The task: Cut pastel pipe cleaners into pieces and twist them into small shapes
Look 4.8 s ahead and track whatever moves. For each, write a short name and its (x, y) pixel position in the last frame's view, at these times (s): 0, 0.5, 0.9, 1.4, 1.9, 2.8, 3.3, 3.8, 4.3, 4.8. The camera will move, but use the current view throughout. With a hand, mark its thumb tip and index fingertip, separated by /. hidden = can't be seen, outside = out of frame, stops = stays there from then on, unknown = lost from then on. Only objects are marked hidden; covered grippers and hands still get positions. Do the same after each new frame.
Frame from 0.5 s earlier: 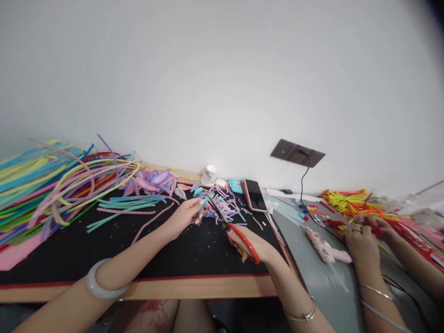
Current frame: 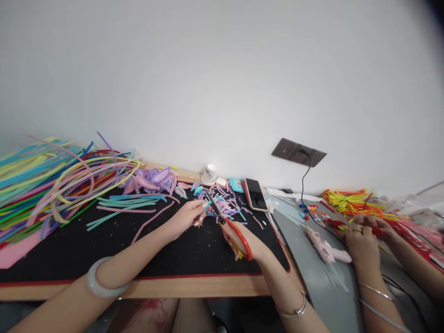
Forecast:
red and yellow scissors: hidden (224, 231) (238, 215) (244, 219) stops
left hand: (209, 204)/(206, 214) (205, 204)/(206, 211) (207, 204)/(207, 209) (214, 217)/(213, 213) (206, 204)/(206, 201) (207, 206)/(208, 202) (206, 209)/(208, 208) (209, 212)/(208, 210) (209, 212)/(209, 209) (207, 208)/(207, 206)

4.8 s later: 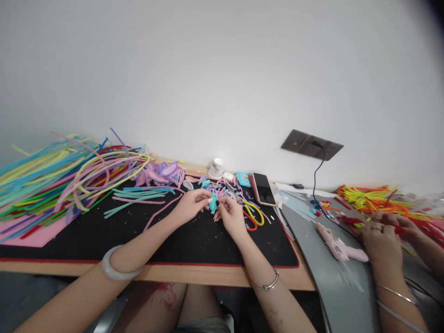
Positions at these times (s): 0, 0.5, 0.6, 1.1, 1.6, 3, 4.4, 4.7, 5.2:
left hand: (214, 201)/(213, 199) (213, 201)/(214, 204) (213, 201)/(214, 204) (213, 200)/(212, 202) (213, 198)/(212, 196) (216, 209)/(209, 216) stops
right hand: (219, 204)/(217, 203) (218, 205)/(215, 204) (218, 205)/(215, 205) (219, 205)/(215, 205) (219, 204)/(216, 205) (220, 204)/(221, 214) (223, 203)/(223, 209) stops

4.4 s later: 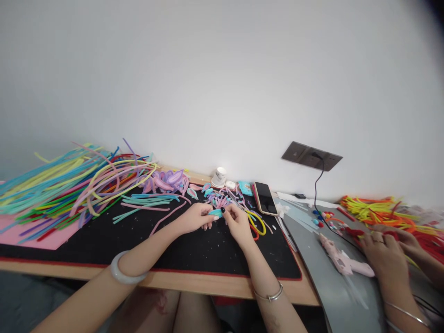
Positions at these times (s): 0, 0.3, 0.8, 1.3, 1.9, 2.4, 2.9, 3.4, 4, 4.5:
left hand: (219, 217)/(212, 222) (219, 219)/(212, 223) (219, 218)/(213, 223) (220, 217)/(213, 223) (220, 215)/(215, 223) (219, 215)/(213, 223) (216, 212)/(214, 218) (217, 211)/(218, 210) stops

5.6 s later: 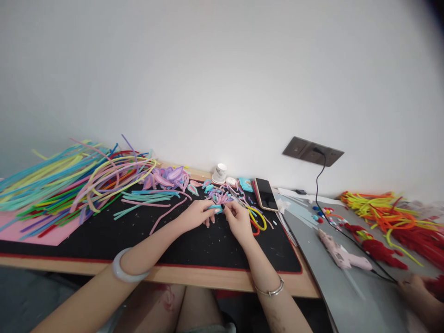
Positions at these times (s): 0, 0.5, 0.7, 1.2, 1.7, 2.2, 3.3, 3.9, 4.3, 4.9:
small turquoise pipe cleaner shape: (216, 209) (218, 208) (219, 207) (220, 207) (220, 207) (225, 196) hidden hidden (194, 184) (194, 184)
bunch of short pink pipe cleaners: (146, 204) (146, 204) (146, 204) (146, 204) (146, 204) (146, 204) (146, 204) (146, 204) (146, 201) (172, 177)
right hand: (226, 208)/(226, 214) (226, 207)/(227, 213) (227, 205)/(227, 212) (230, 204)/(228, 211) (230, 204)/(229, 211) (234, 196)/(232, 198) (188, 192)/(183, 190) (173, 193)/(167, 194) (157, 204)/(159, 205) (174, 187)/(171, 191)

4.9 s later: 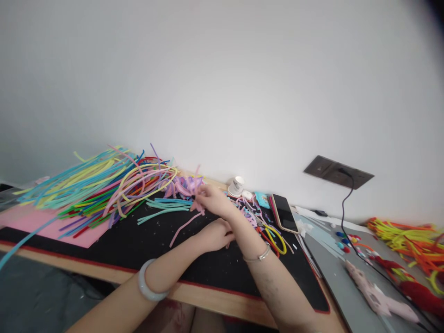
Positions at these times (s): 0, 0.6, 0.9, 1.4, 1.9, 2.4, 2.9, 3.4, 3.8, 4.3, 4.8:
bunch of short pink pipe cleaners: (196, 190) (238, 226) (240, 233) (238, 225) (241, 217) (245, 217) stops
right hand: (197, 200)/(193, 203) (241, 232)/(239, 237) (240, 231)/(238, 239) (241, 229)/(243, 239) (249, 221)/(249, 226) (261, 217)/(260, 219) (265, 215)/(264, 219) (267, 216)/(265, 219) (267, 215)/(267, 220) (268, 217)/(271, 223) (266, 216)/(266, 222)

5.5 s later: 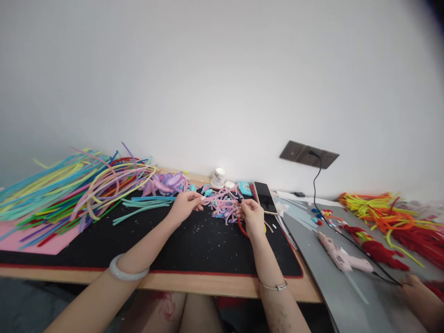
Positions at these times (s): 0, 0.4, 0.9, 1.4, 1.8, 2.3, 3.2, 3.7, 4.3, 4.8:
bunch of short pink pipe cleaners: (223, 202) (223, 201) (223, 201) (223, 203) (226, 207) (224, 211) (212, 229) stops
left hand: (206, 198)/(204, 201) (206, 198)/(204, 201) (205, 197)/(204, 201) (206, 199)/(204, 202) (211, 207)/(209, 210) (216, 220)/(218, 224) (218, 231)/(215, 243) (218, 231)/(214, 245) (218, 231)/(213, 248) (219, 230)/(216, 236)
right hand: (241, 201)/(241, 202) (242, 201)/(245, 207) (244, 199)/(243, 203) (232, 206)/(229, 199) (235, 202)/(230, 202) (237, 202)/(231, 204) (219, 214)/(213, 217) (222, 211)/(214, 217) (222, 210)/(214, 215) (220, 213)/(220, 218)

